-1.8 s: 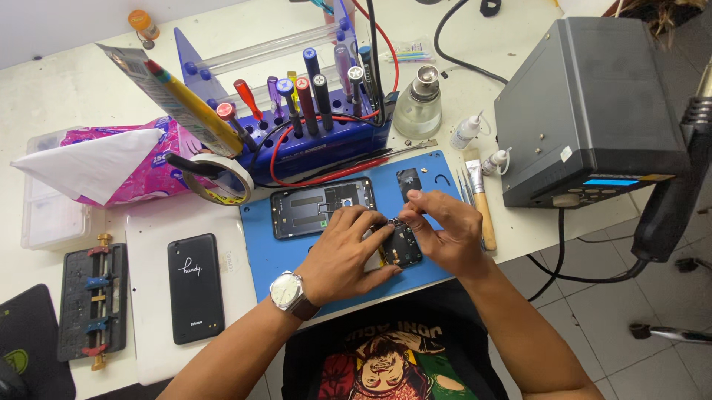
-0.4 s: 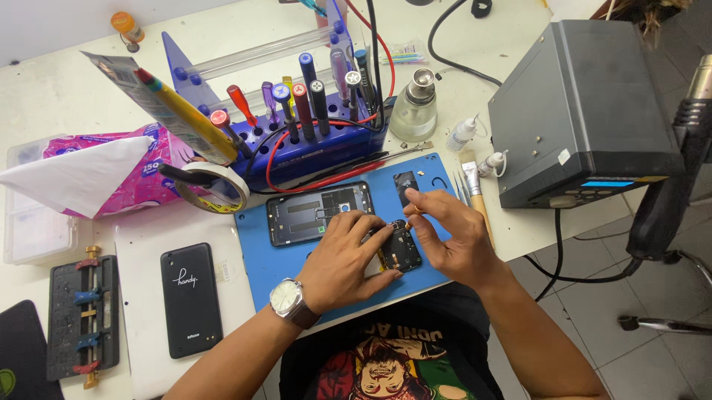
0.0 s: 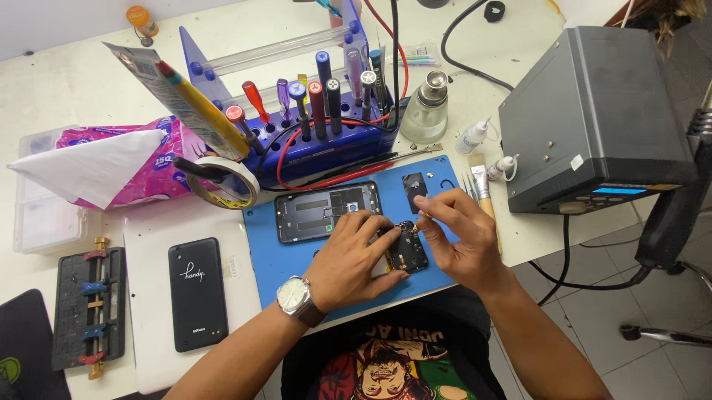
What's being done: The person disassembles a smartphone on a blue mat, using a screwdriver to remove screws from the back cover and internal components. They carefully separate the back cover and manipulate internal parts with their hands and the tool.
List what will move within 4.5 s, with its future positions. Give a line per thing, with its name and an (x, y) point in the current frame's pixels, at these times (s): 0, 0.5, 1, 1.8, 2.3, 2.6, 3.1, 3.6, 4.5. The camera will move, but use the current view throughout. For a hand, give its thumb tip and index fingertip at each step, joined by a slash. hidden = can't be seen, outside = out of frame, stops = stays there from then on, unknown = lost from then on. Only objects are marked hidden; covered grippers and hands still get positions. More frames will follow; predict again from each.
gold precision screwdriver: (418, 218) (420, 215) (418, 212) (424, 206) (417, 208) (421, 205) (418, 195) (419, 198) (439, 218)
left hand: (401, 274)/(400, 230) (403, 273)/(401, 233) (402, 274)/(400, 232) (402, 274)/(400, 232) (403, 275)/(400, 232) (402, 273)/(400, 231) (390, 243)/(387, 234) (399, 243)/(390, 228) (405, 280)/(401, 231)
right hand: (421, 221)/(414, 198) (422, 215)/(414, 196) (415, 219)/(409, 193) (418, 217)/(415, 185) (416, 218)/(416, 187) (415, 217)/(418, 184) (421, 191)/(431, 155) (423, 193)/(432, 159) (439, 216)/(448, 191)

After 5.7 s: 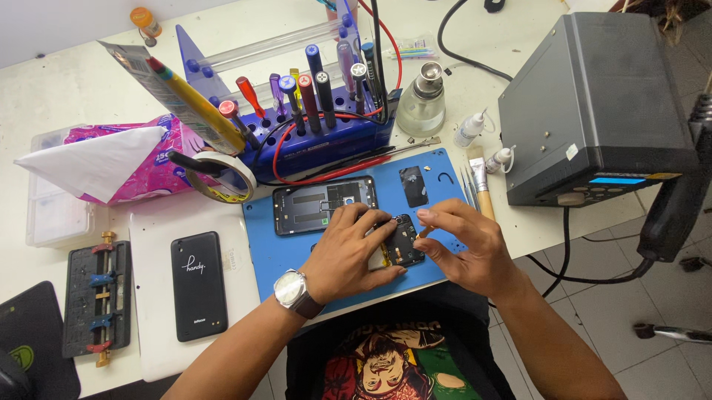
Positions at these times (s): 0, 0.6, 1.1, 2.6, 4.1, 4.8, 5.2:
gold precision screwdriver: (425, 230) (417, 226) (413, 220) (419, 223) (425, 207) (401, 217) (401, 215)
left hand: (400, 270)/(394, 226) (400, 271)/(394, 226) (398, 271)/(395, 227) (398, 275)/(394, 210) (388, 241)/(385, 242) (399, 280)/(386, 225) (399, 275)/(385, 228)
right hand: (423, 232)/(416, 212) (416, 232)/(410, 214) (415, 229)/(402, 212) (415, 234)/(405, 209) (431, 202)/(437, 167) (397, 221)/(398, 191) (396, 221)/(396, 193)

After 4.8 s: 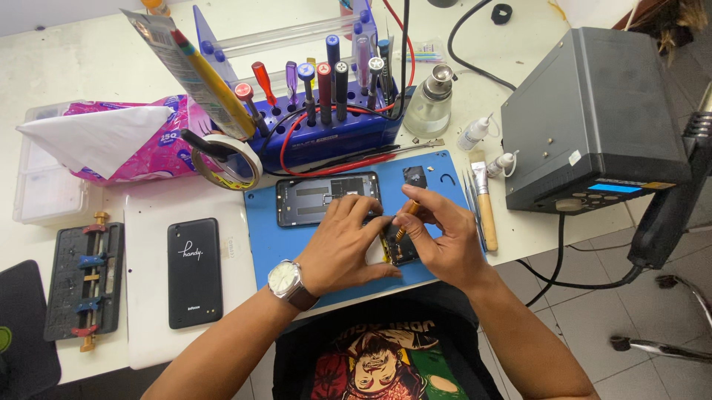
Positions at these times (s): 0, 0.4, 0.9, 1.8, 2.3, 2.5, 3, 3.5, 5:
gold precision screwdriver: (407, 212) (408, 210) (386, 225) (389, 221) (395, 224) (393, 225) (386, 234) (382, 230) (386, 235)
left hand: (400, 275)/(389, 220) (400, 271)/(388, 223) (397, 269)/(383, 226) (395, 269)/(386, 224) (392, 268)/(390, 221) (393, 267)/(390, 222) (392, 265)/(386, 225) (397, 265)/(382, 227) (389, 265)/(382, 229)
right hand: (402, 216)/(405, 186) (401, 216)/(403, 188) (383, 230)/(376, 213) (389, 229)/(377, 205) (396, 233)/(389, 206) (397, 232)/(385, 208) (389, 241)/(373, 224) (389, 239)/(377, 216) (386, 245)/(366, 229)

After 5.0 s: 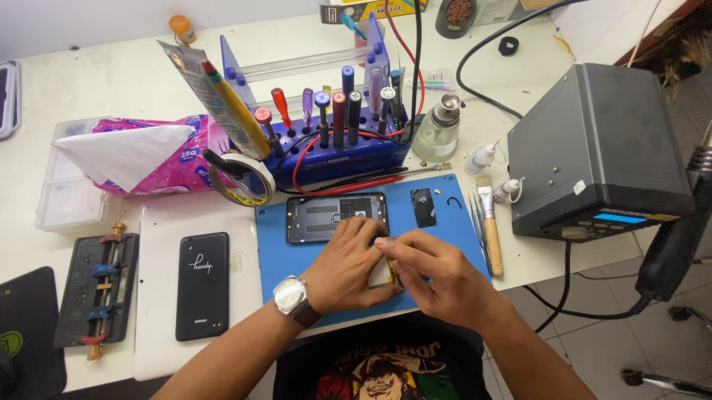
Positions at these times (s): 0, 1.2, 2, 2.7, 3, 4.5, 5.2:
gold precision screwdriver: (389, 258) (394, 250) (406, 249) (425, 236) (418, 238) (441, 260) (437, 264)
opened smartphone body with exposed internals: (383, 272) (383, 274) (388, 268) (396, 267) stops
left hand: (392, 287)/(387, 251) (395, 291)/(385, 253) (396, 290)/(393, 245) (390, 260)/(385, 260) (394, 254)/(388, 256) (404, 286)/(406, 255) (405, 290)/(406, 252)
right hand: (390, 267)/(370, 251) (395, 263)/(378, 239) (407, 253)/(397, 224) (425, 239)/(425, 207) (420, 236)/(422, 205) (429, 261)/(437, 243) (432, 266)/(430, 256)

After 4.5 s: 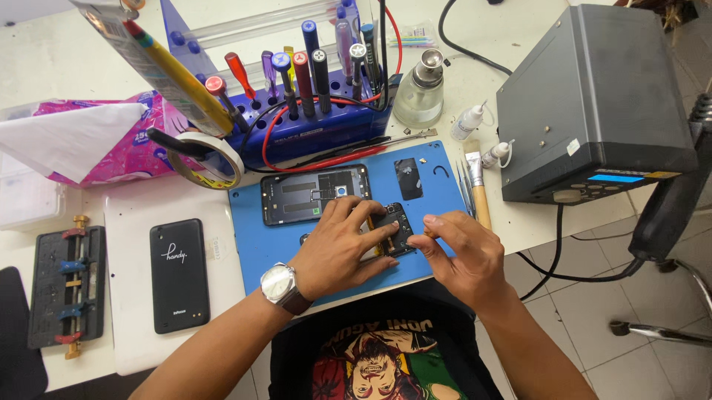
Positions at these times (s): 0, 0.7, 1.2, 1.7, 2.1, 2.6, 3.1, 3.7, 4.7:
left hand: (392, 262)/(393, 229) (393, 266)/(393, 227) (391, 264)/(389, 223) (396, 259)/(387, 217) (389, 249)/(378, 205) (385, 241)/(372, 198) (357, 225)/(363, 219) (363, 224)/(367, 219) (370, 234)/(369, 227)
right hand: (416, 236)/(423, 216) (419, 241)/(416, 230) (424, 241)/(417, 230) (424, 243)/(417, 222) (422, 247)/(417, 225) (423, 244)/(415, 225) (427, 239)/(420, 218) (430, 237)/(424, 214) (425, 234)/(419, 210)

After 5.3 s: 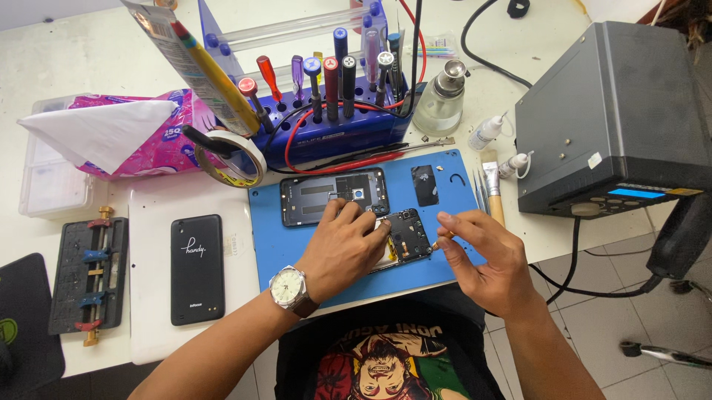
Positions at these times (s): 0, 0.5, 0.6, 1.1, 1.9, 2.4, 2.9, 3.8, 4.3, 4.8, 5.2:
gold precision screwdriver: (443, 237) (442, 237) (443, 236) (445, 233) (439, 211) (443, 204) (442, 219) (442, 236) (436, 239) (435, 242) hidden
left hand: (385, 235)/(384, 228) (386, 234)/(385, 228) (386, 234)/(383, 228) (386, 234)/(386, 227) (398, 246)/(391, 231) (389, 228)/(390, 227) (406, 252)/(403, 226) (390, 253)/(397, 240) (389, 251)/(397, 239) (393, 251)/(400, 237) (423, 267)/(427, 251)
right hand: (442, 241)/(436, 216) (441, 244)/(433, 216) (442, 243)/(434, 216) (441, 241)/(439, 209) (447, 212)/(458, 177) (449, 203)/(465, 170) (444, 216)/(455, 187) (436, 237)/(439, 215) (429, 241)/(432, 224) (431, 248)/(426, 228) (423, 275)/(415, 232)

